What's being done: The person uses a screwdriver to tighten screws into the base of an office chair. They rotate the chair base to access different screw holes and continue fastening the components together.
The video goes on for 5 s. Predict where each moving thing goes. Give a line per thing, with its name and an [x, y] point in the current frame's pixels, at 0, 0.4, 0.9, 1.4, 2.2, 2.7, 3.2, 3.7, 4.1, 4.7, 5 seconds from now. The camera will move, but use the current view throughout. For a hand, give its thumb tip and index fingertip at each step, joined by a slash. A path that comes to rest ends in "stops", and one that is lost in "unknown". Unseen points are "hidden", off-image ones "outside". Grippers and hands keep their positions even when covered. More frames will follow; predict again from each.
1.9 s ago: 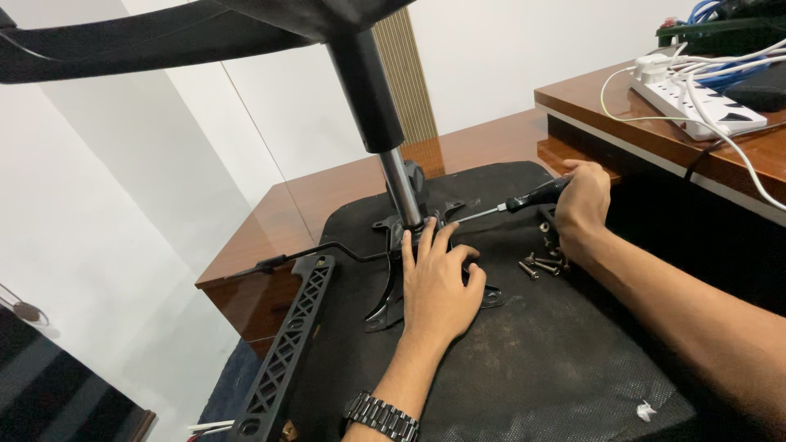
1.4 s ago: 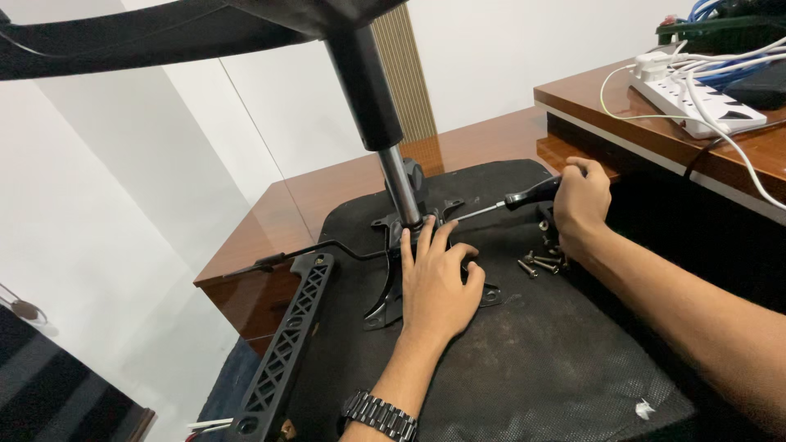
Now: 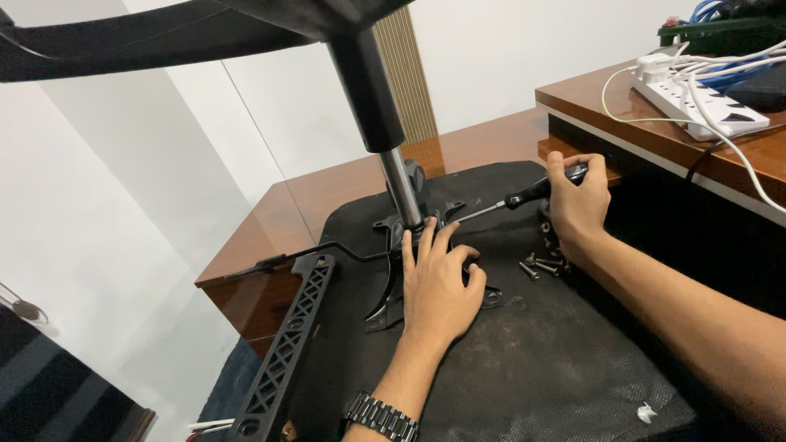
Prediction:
right hand: [565, 172]/[566, 166] [565, 169]/[568, 162] [564, 164]/[569, 153] [565, 166]/[572, 172] [564, 170]/[582, 163] [571, 167]/[569, 181] [565, 160]/[577, 159] [575, 169]/[570, 160] [574, 164]/[568, 163] [556, 179]/[570, 173] [572, 174]/[570, 160]

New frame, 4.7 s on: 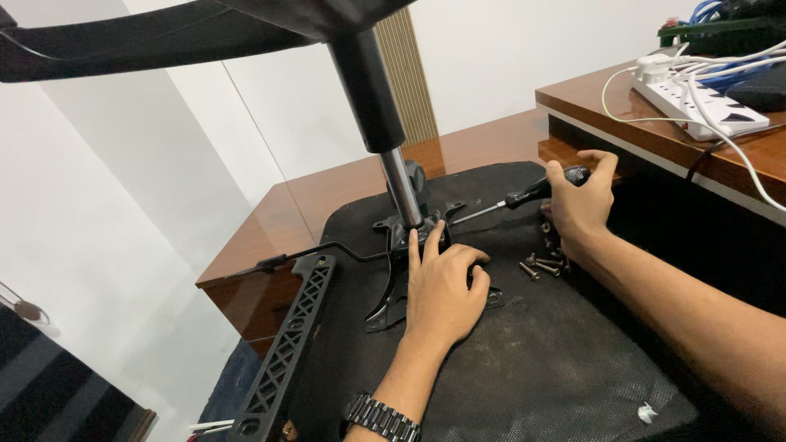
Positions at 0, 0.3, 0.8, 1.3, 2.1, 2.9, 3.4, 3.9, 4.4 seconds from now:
right hand: [557, 178]/[572, 172] [573, 173]/[571, 159] [576, 169]/[569, 160] [578, 168]/[571, 160] [579, 162]/[572, 150] [589, 155]/[569, 158] [576, 155]/[573, 155] [563, 169]/[578, 160] [559, 177]/[575, 171]

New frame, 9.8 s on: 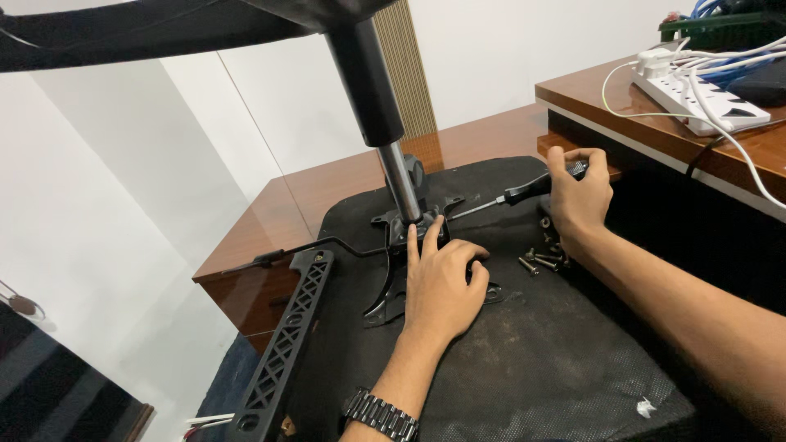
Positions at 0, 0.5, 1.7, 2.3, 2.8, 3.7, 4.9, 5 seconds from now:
black-handled screwdriver: [516, 195] [514, 196] [532, 176] [508, 187] [494, 196] [485, 198] stops
left hand: [477, 263]/[483, 257] [475, 264]/[482, 258] [461, 239]/[366, 209] [458, 261]/[390, 224] [460, 261]/[395, 222] [435, 221]/[414, 232] stops
right hand: [557, 159]/[567, 165] [570, 157]/[566, 174] [574, 148]/[602, 146] [547, 152]/[559, 155] [533, 177]/[550, 161] [533, 176]/[544, 162] [530, 171]/[538, 157] [524, 172]/[538, 160]

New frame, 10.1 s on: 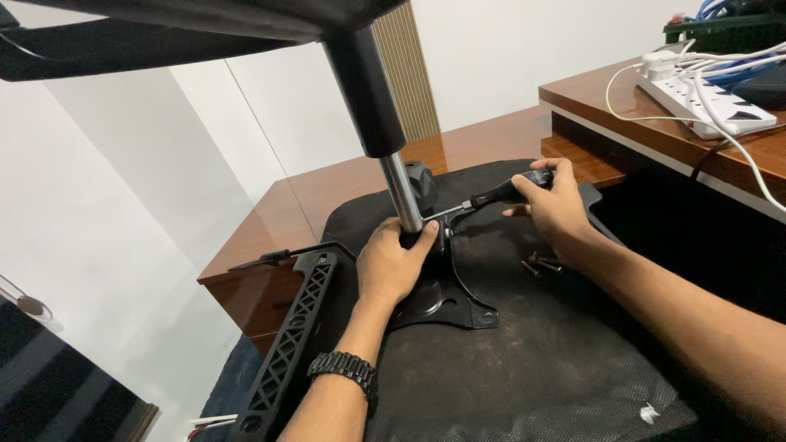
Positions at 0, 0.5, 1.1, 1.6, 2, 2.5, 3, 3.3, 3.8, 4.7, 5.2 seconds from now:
right hand: [520, 179]/[534, 168] [531, 168]/[541, 172] [526, 168]/[540, 159] [529, 161]/[536, 163] [530, 166]/[537, 162] [524, 173]/[533, 153] [526, 178]/[544, 164] [522, 169]/[534, 152] [528, 174]/[540, 157] [528, 174]/[540, 164] [528, 175]/[536, 180]

